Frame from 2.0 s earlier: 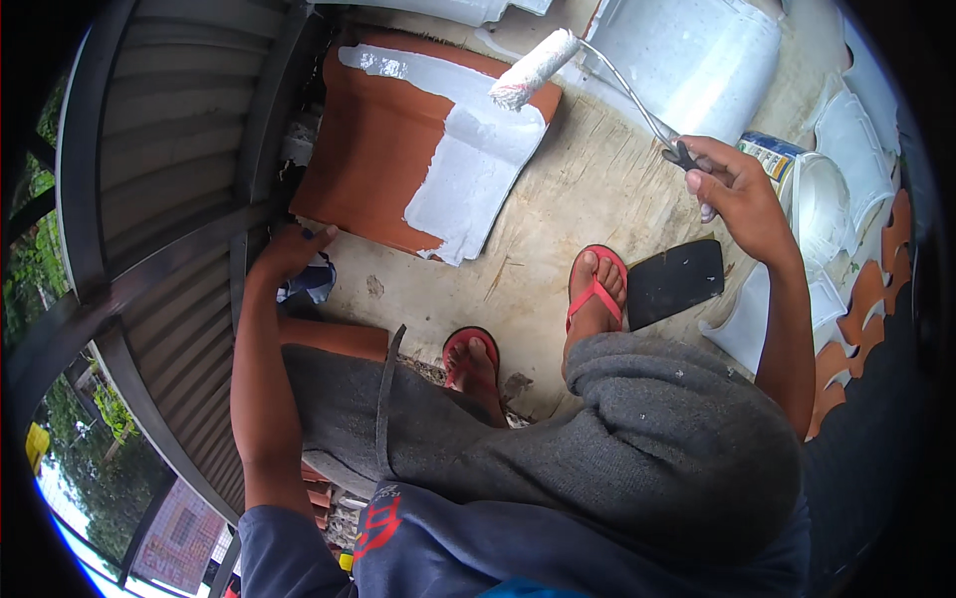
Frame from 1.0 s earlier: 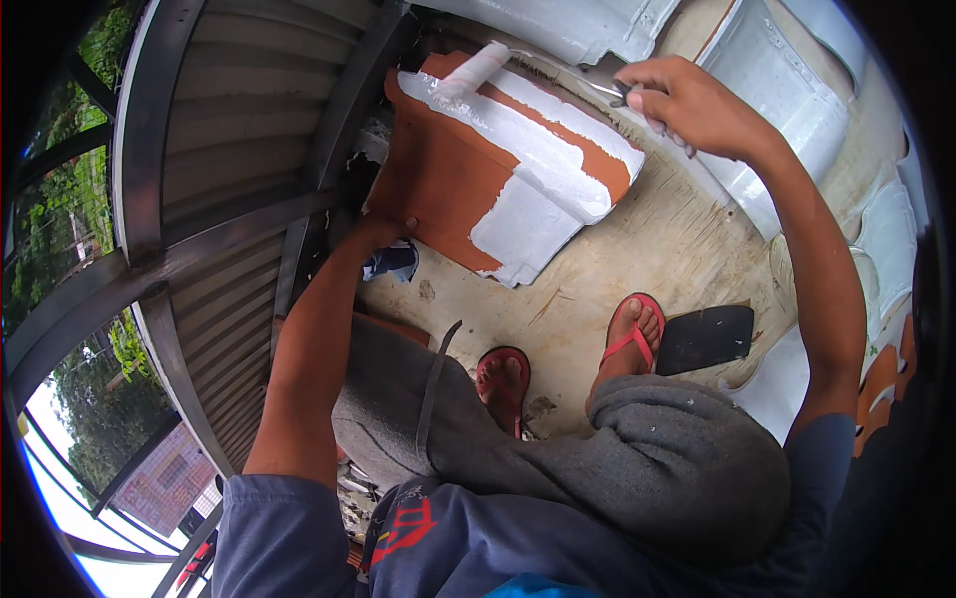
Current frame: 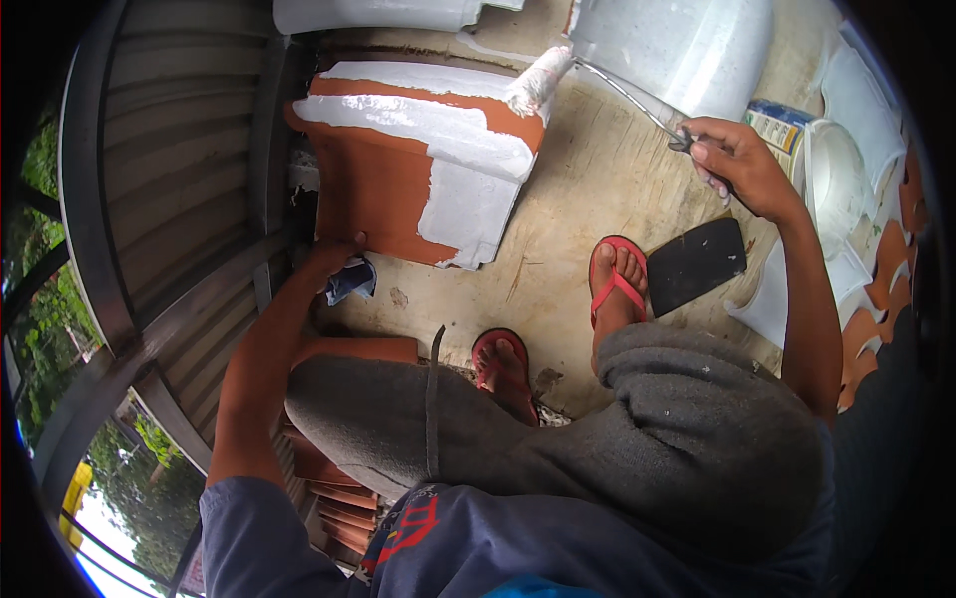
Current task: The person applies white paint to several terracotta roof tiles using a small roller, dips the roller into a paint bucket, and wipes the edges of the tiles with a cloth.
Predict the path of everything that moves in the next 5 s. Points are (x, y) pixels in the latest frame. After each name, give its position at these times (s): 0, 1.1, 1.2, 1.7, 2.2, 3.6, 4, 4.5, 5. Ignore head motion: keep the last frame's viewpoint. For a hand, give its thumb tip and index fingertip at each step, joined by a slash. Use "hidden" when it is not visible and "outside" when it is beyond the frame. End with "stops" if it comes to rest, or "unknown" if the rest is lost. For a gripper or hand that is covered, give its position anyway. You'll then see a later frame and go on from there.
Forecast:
small paint roller: (615, 85) (576, 157) (569, 166) (559, 218) (586, 175) (594, 240) (576, 243) (560, 230) (554, 254)
partly painted terracotta roof tile: (418, 157) (394, 149) (389, 146) (388, 146) (396, 150) (409, 152) (410, 151) (405, 154) (393, 152)
left hand: (361, 232)/(356, 244) (348, 225)/(332, 232) (347, 224)/(331, 232) (348, 225)/(332, 236) (356, 227)/(338, 235) (357, 233)/(363, 242) (342, 233)/(355, 249) (335, 235)/(350, 249) (340, 237)/(350, 242)
right hand: (693, 146)/(678, 137) (593, 213)/(573, 212) (592, 230)/(573, 227) (614, 260)/(604, 248) (641, 215)/(638, 204) (647, 304)/(629, 280) (622, 308)/(606, 283) (603, 292)/(589, 268) (615, 313)/(594, 292)

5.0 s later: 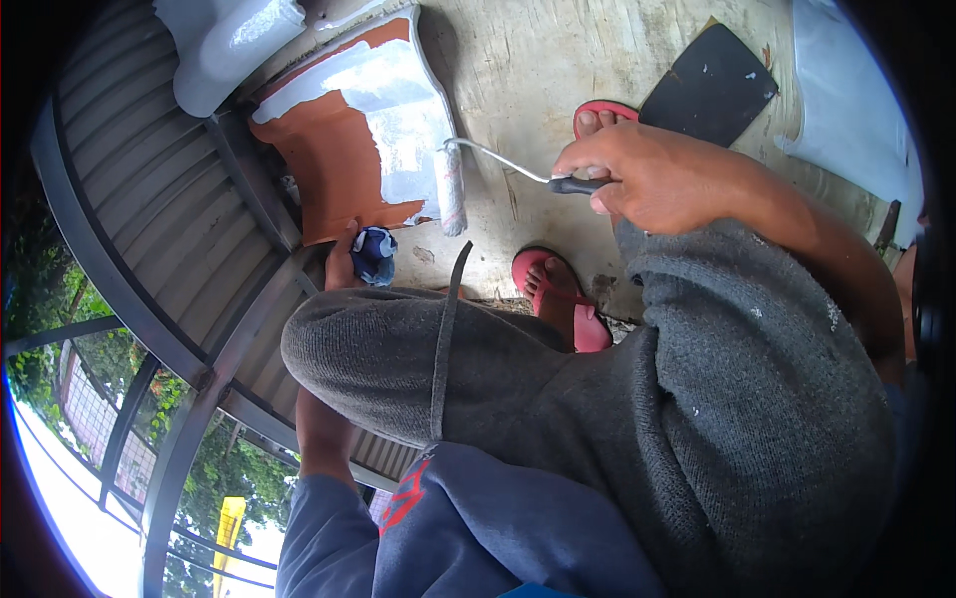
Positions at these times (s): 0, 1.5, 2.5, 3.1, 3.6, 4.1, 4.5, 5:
small paint roller: (500, 158) (326, 44) (275, 79) (343, 23) outside (356, 8) outside outside
partly painted terracotta roof tile: (358, 132) (394, 114) (394, 114) (394, 114) (394, 114) (394, 114) (393, 115) (406, 102)
blue and white cloth: (373, 256) hidden (326, 264) (316, 259) (318, 252) (313, 263) (281, 275) (312, 263)
left hand: (355, 223)/(370, 222) (409, 221)/(386, 220) (414, 221)/(387, 219) (406, 220)/(380, 218) (403, 223)/(379, 221) (397, 224)/(378, 223) (357, 214)/(372, 218) (376, 210)/(387, 218)
right hand: (608, 199)/(578, 181) (403, 25)/(390, 19) (289, 45)/(299, 40) outside outside outside outside outside

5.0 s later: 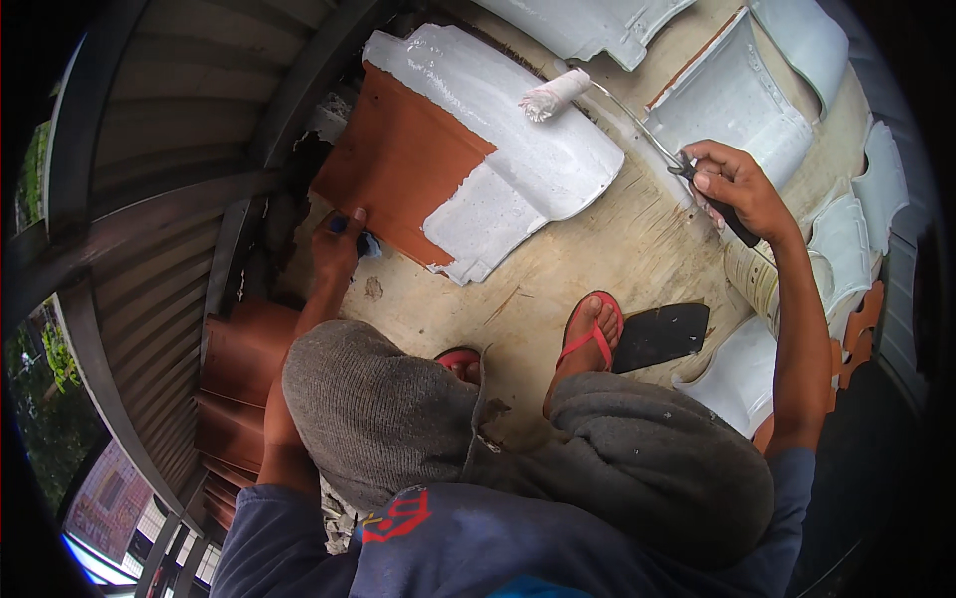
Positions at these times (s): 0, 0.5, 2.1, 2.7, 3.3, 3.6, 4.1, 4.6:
small paint roller: (630, 117) (485, 57) hidden (634, 118) (315, 239) (369, 208) (356, 300) (497, 297)
partly painted terracotta roof tile: (463, 152) (466, 148) (395, 223) (454, 183) (458, 160) (458, 157) (455, 154) (401, 187)
blue and white cloth: (353, 233) (357, 231) (313, 229) (349, 240) (363, 233) (364, 229) (367, 225) (348, 390)
left hand: (361, 210)/(359, 225) (365, 209)/(362, 222) (327, 201)/(334, 215) (347, 214)/(351, 229) (367, 207)/(366, 223) (367, 205)/(367, 220) (369, 202)/(372, 217) (356, 350)/(331, 328)
right hand: (695, 178)/(680, 161) (612, 108)/(600, 96) unknown

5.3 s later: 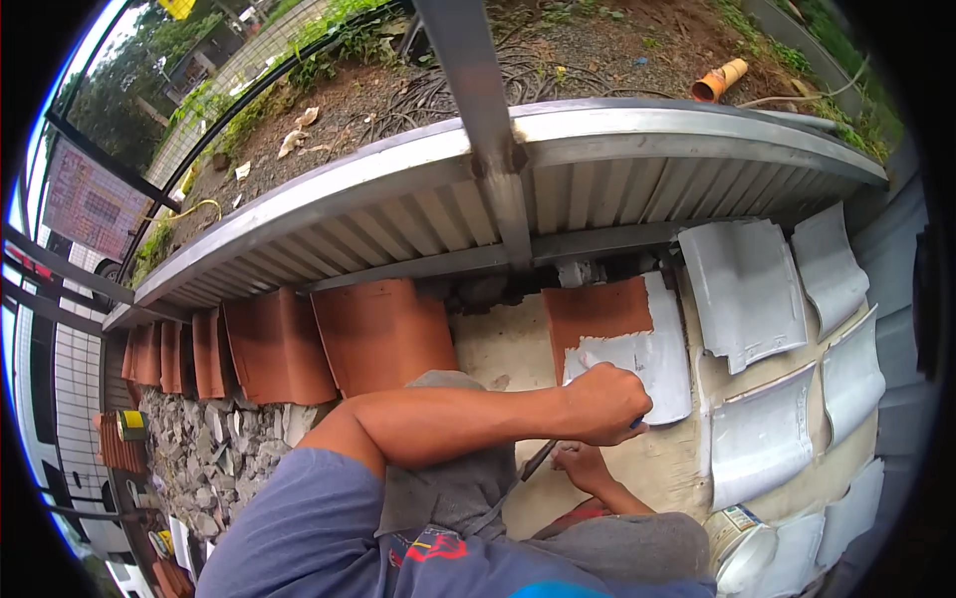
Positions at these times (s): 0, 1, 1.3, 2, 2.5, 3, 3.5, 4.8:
small paint roller: (544, 451) (544, 451) (544, 451) (544, 451) (544, 451) (600, 402) (660, 391) (657, 353)
blue and white cloth: (635, 423) (565, 419) (572, 432) (563, 399) (519, 479) (513, 491) (517, 504) (543, 483)
left hand: (631, 421)/(618, 410) (592, 414)/(599, 409) (587, 426)/(590, 418) (577, 441)/(580, 437) (534, 516)/(533, 504) (524, 520)/(529, 505) (518, 521)/(527, 513) (551, 512)/(555, 496)
right hand: (561, 455)/(566, 441) outside/(645, 597) outside/(584, 573) outside (574, 489)/(575, 492) (556, 466)/(550, 466) (659, 473)/(665, 460) (734, 326)/(714, 322)

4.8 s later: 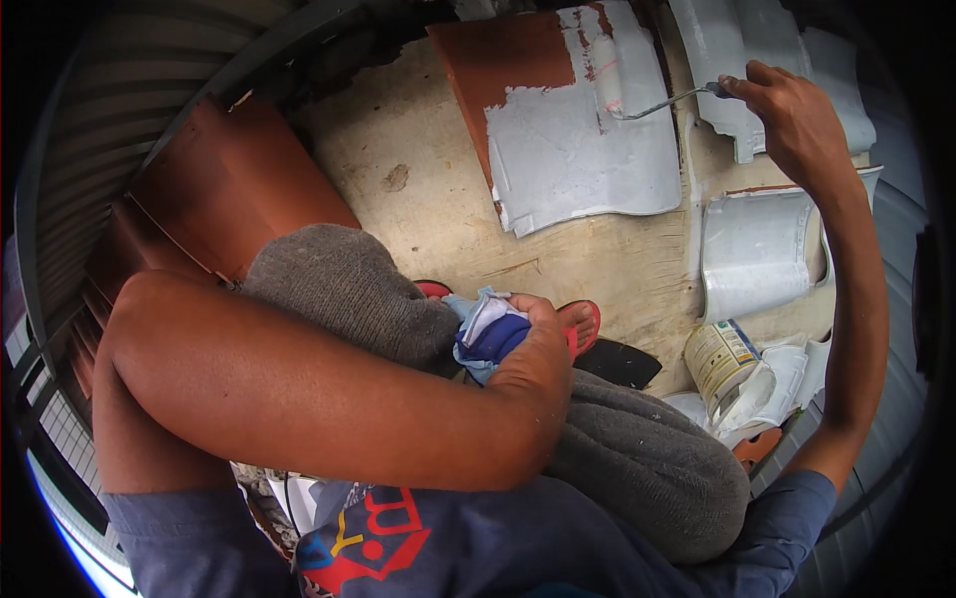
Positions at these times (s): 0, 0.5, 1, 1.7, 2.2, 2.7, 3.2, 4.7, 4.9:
small paint roller: (654, 108) (626, 99) (629, 106) (638, 130) (656, 150) (620, 147) (623, 65) (622, 48) (609, 65)
blue and white cloth: (490, 335) (497, 338) (496, 338) (479, 343) (463, 340) (476, 342) (479, 325) (480, 314) (489, 318)
left hand: (514, 386)/(513, 352) (508, 402)/(503, 372) (508, 406)/(504, 375) (499, 410)/(494, 378) (491, 409)/(484, 376) (501, 403)/(497, 371) (506, 398)/(502, 370) (513, 390)/(516, 359) (518, 393)/(515, 365)
right hand: (771, 100)/(737, 81) (731, 72)/(706, 60) (732, 82)/(698, 67) (748, 124)/(723, 107) (750, 139)/(734, 131) (731, 122)/(704, 106) (711, 34)/(698, 27) (730, 32)/(704, 17) (694, 31)/(678, 26)

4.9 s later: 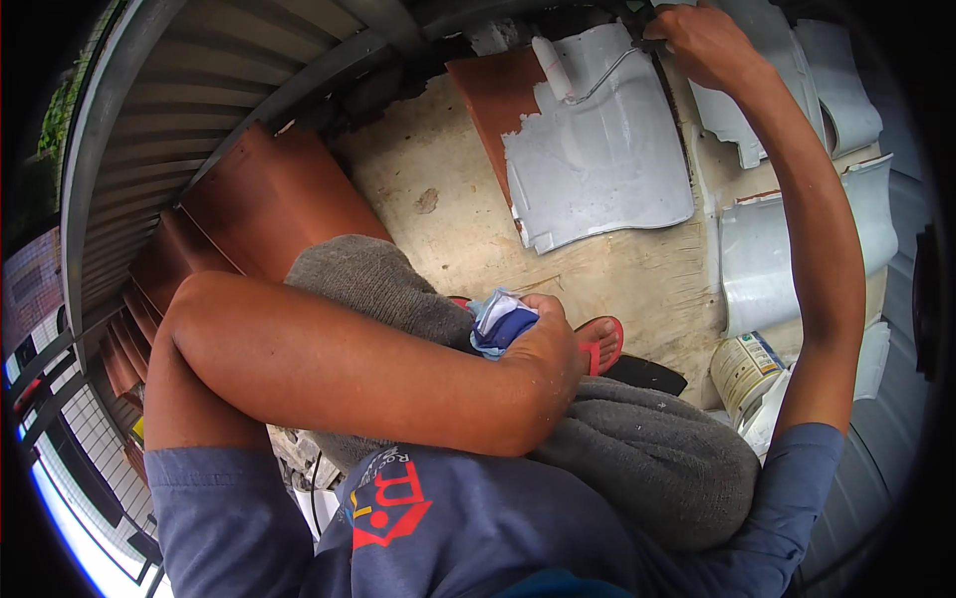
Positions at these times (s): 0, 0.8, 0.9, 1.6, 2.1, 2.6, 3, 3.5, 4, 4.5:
small paint roller: (597, 84) (607, 80) (625, 78) (626, 56) (638, 15) (578, 122) (586, 120) (576, 164) (516, 97) (576, 143)
left hand: (529, 393)/(527, 368) (522, 395)/(526, 367) (529, 392)/(538, 363) (504, 409)/(532, 371) (518, 390)/(518, 367) (517, 392)/(514, 369) (517, 395)/(514, 369) (515, 393)/(513, 364) (522, 383)/(519, 360) (515, 389)/(512, 366)
right hand: (675, 40)/(662, 38) (697, 24)/(678, 20) (702, 19)/(683, 16) (699, 87)/(690, 89) (698, 78)/(700, 93) (661, 139)/(663, 136) (662, 128)/(662, 120) (650, 206)/(657, 219) (562, 148)/(567, 170) (645, 198)/(646, 215)

